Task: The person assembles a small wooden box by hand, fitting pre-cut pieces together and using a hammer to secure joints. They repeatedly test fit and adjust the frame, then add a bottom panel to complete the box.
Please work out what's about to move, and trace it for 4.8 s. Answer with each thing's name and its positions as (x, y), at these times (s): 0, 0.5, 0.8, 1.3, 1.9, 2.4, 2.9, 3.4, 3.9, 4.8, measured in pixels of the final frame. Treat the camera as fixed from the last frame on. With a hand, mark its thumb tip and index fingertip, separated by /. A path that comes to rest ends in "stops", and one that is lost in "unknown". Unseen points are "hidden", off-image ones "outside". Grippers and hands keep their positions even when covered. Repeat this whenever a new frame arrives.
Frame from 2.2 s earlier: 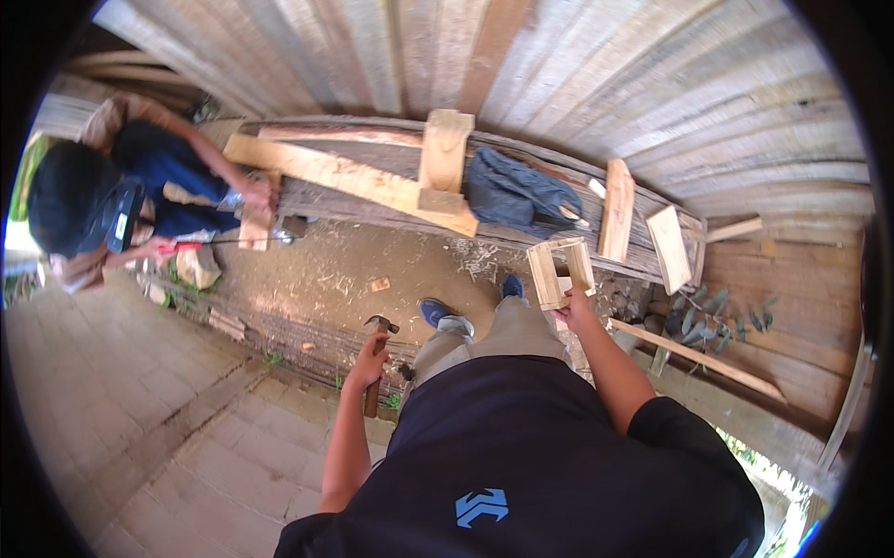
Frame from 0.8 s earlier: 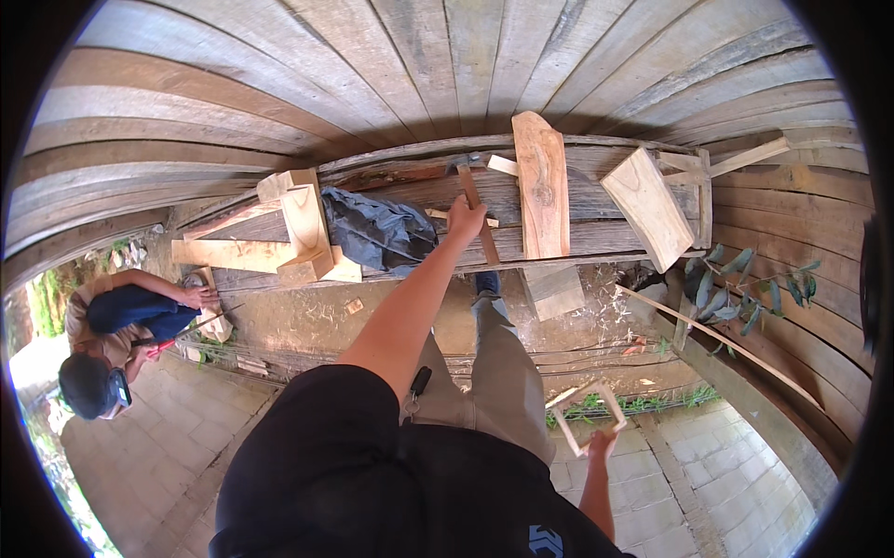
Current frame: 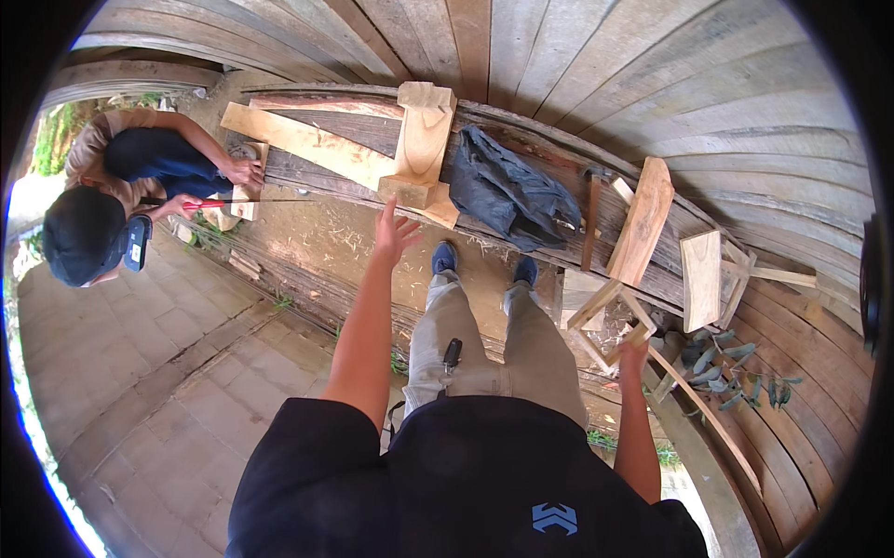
small square wooden box frame: (612, 325) (620, 354) (616, 344) (610, 367) (603, 341) (608, 352) (622, 358) (621, 332) (642, 282) (522, 239)
long thin wooden plank: (337, 155) (337, 155) (337, 155) (337, 155) (337, 155) (330, 149) (329, 152) (306, 160) (298, 167) (365, 219)
short wooden board with two end blocks: (422, 144) (419, 141) (422, 145) (439, 118) (435, 129) stops
left hand: (398, 201)/(393, 209) (408, 183)/(389, 197) (404, 185)/(386, 199) (400, 115)/(381, 105) (389, 196)/(376, 204) (445, 194)/(417, 220) (441, 197)/(422, 207) (408, 222)/(393, 210) (371, 212)/(348, 197) (426, 285)/(413, 264)
right hand: (624, 344)/(642, 330) (629, 369)/(653, 356) (627, 361)/(646, 348) (618, 385)/(639, 375) (612, 362)/(629, 350) (617, 371)/(638, 356) (628, 377)/(649, 363) (630, 353)/(648, 337) (648, 305)/(662, 284) (565, 239)/(548, 220)

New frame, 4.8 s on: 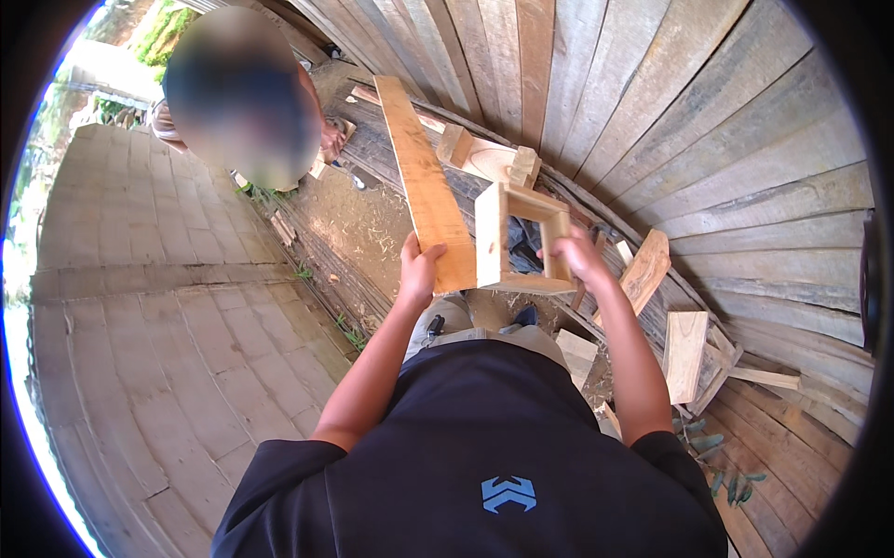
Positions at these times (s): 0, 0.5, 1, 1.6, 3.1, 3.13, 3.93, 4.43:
small square wooden box frame: (524, 240) (468, 244) (454, 245) (434, 261) (413, 259) (412, 259) (401, 255) (396, 256)
long thin wooden plank: (422, 176) (409, 172) (386, 165) (394, 172) (400, 174) (399, 174) (432, 170) (435, 171)
left hand: (443, 247)/(438, 231) (418, 244)/(428, 236) (391, 238)/(425, 232) (390, 248)/(413, 250) (357, 259)/(406, 250) (357, 259)/(407, 250) (346, 264)/(399, 253) (398, 290)/(389, 256)
right hand: (555, 247)/(547, 234) (498, 241)/(496, 236) (485, 246)/(479, 241) (459, 261)/(462, 244) (438, 260)/(440, 256) (438, 260)/(439, 256) (427, 250)/(427, 245) (427, 251)/(425, 238)

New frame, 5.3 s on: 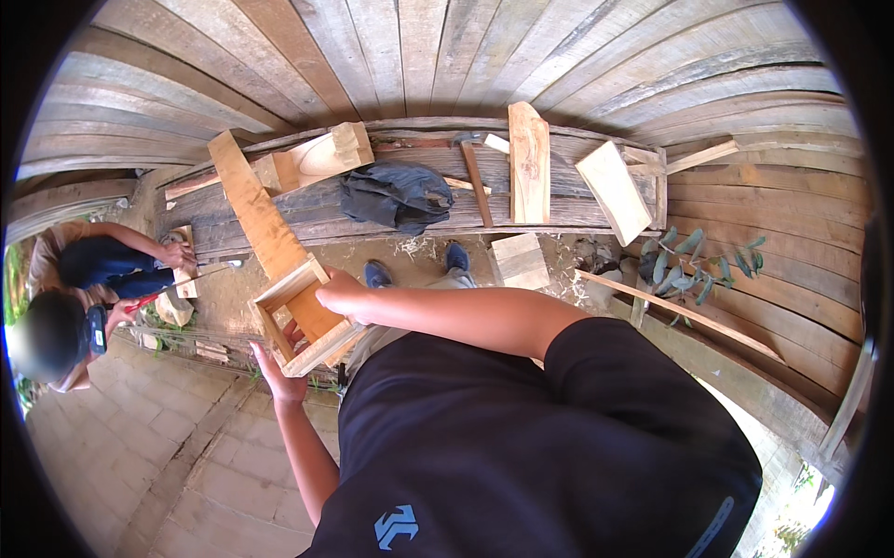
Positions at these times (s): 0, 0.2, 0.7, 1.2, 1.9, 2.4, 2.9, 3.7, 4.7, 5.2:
left hand: (249, 341)/(295, 318) (255, 341)/(293, 320) (268, 338)/(299, 321) (274, 334)/(301, 319) (279, 340)/(302, 322) stops
right hand: (323, 293)/(312, 281) (322, 293)/(311, 280) (325, 301)/(328, 277) (322, 284)/(323, 297) stops

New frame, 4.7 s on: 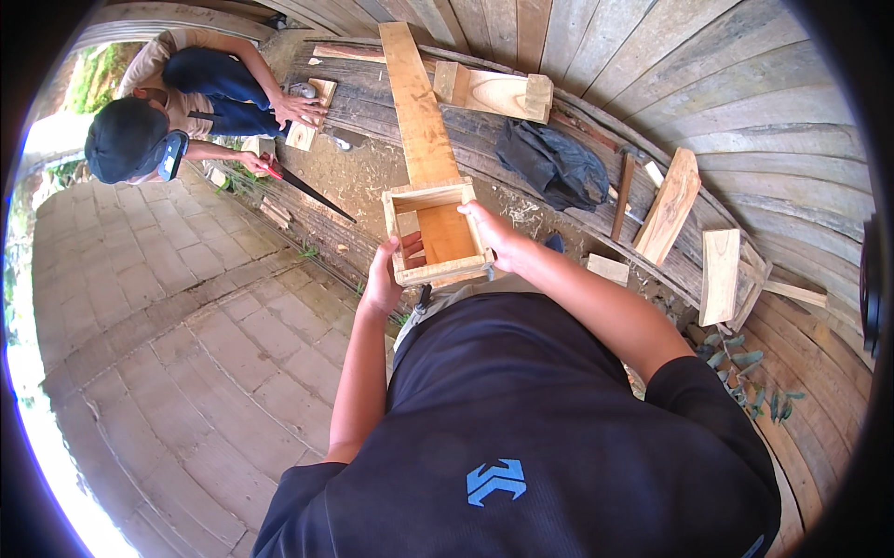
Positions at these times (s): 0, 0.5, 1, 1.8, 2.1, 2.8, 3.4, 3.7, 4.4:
small square wooden box frame: (437, 232) (436, 232) (447, 234) (449, 230) (446, 231) (430, 206) (410, 186) (413, 184) (471, 198)
long thin wooden plank: (423, 134) (424, 134) (419, 132) (419, 140) (425, 148) (402, 141) (377, 133) (380, 139) (430, 154)
left hand: (393, 236)/(419, 236) (389, 236)/(420, 236) (368, 225)/(429, 236) (419, 265)/(434, 244) (474, 290)/(466, 271) (457, 248)/(455, 240) (440, 225)/(422, 220) (484, 239)/(472, 227) (541, 281)/(529, 268)
right hand: (461, 207)/(447, 219) (460, 206)/(447, 219) (466, 223)/(463, 222) (478, 236)/(466, 231) (479, 236)/(475, 233) (458, 203)/(452, 217) (435, 178)/(433, 189) (438, 183)/(436, 189) (500, 205)/(488, 211)

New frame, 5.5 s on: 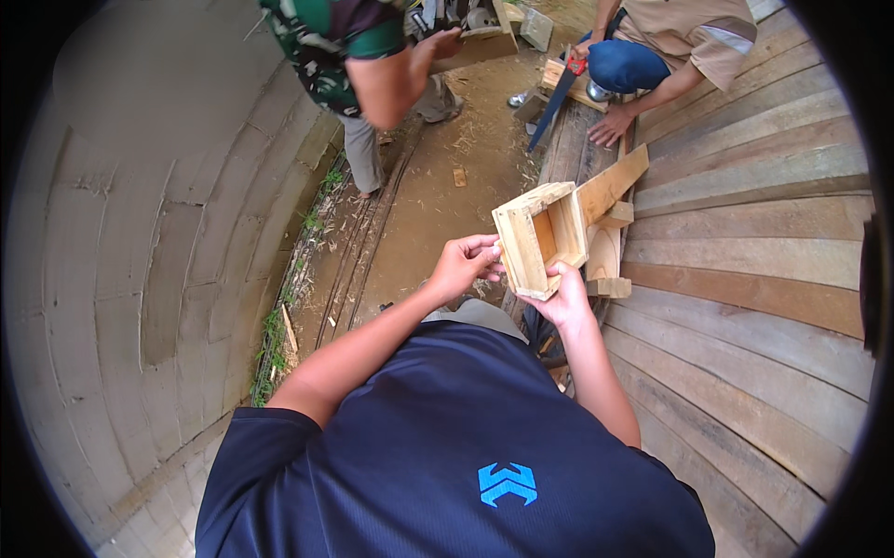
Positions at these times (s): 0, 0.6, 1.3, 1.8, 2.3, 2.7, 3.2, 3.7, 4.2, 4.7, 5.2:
small square wooden box frame: (539, 240) (544, 235) (541, 235) (543, 234) (542, 231) (544, 230) (543, 233) (539, 232) (538, 229) (529, 221) (521, 204)
long thin wooden plank: (588, 202) (589, 198) (589, 194) (589, 193) (590, 191) (592, 191) (597, 192) (596, 195) (598, 194) (592, 193) (588, 183)
left hand: (498, 248)/(504, 240) (500, 246)/(506, 238) (500, 246)/(503, 237) (501, 242)/(505, 234) (501, 239)/(506, 231) (502, 237)/(507, 230) (504, 243)/(506, 231) (499, 237)/(503, 237) (480, 210)/(498, 226) (482, 218)/(490, 219) (530, 244)/(486, 219)
right hand: (548, 268)/(526, 257) (551, 268)/(531, 257) (550, 264)/(527, 256) (551, 263)/(527, 254) (551, 260)/(526, 252) (551, 260)/(526, 250) (551, 261)/(531, 247) (545, 263)/(529, 251) (542, 263)/(530, 252) (529, 248)/(523, 239) (522, 243)/(522, 245)

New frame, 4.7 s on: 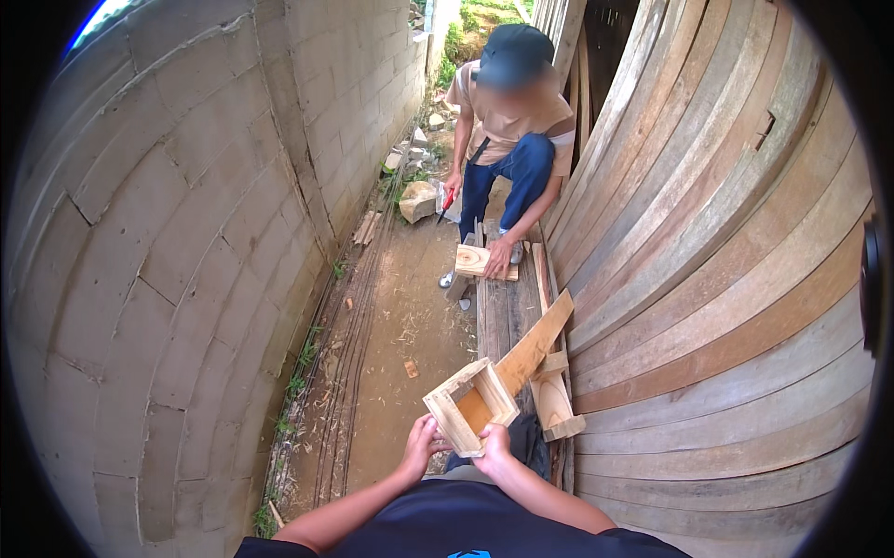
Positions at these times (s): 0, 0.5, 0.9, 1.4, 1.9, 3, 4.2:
small square wooden box frame: (472, 406) (461, 396) (458, 397) (456, 401) (453, 402) (396, 416) (401, 415)
long thin wooden plank: (520, 363) (511, 360) (512, 361) (513, 363) (512, 361) (483, 377) (484, 376)
left hand: (431, 418)/(439, 414) (475, 428)/(436, 416) (468, 431)/(437, 422) (459, 430)/(434, 419) (456, 434)/(432, 421) (388, 440)/(382, 431) (392, 439)/(383, 429)
right hand: (480, 427)/(473, 420) (472, 425)/(472, 427) (466, 427)/(465, 428) (508, 409)/(489, 414) (498, 382)/(497, 378) (478, 422)/(480, 419) (508, 454)/(504, 450)

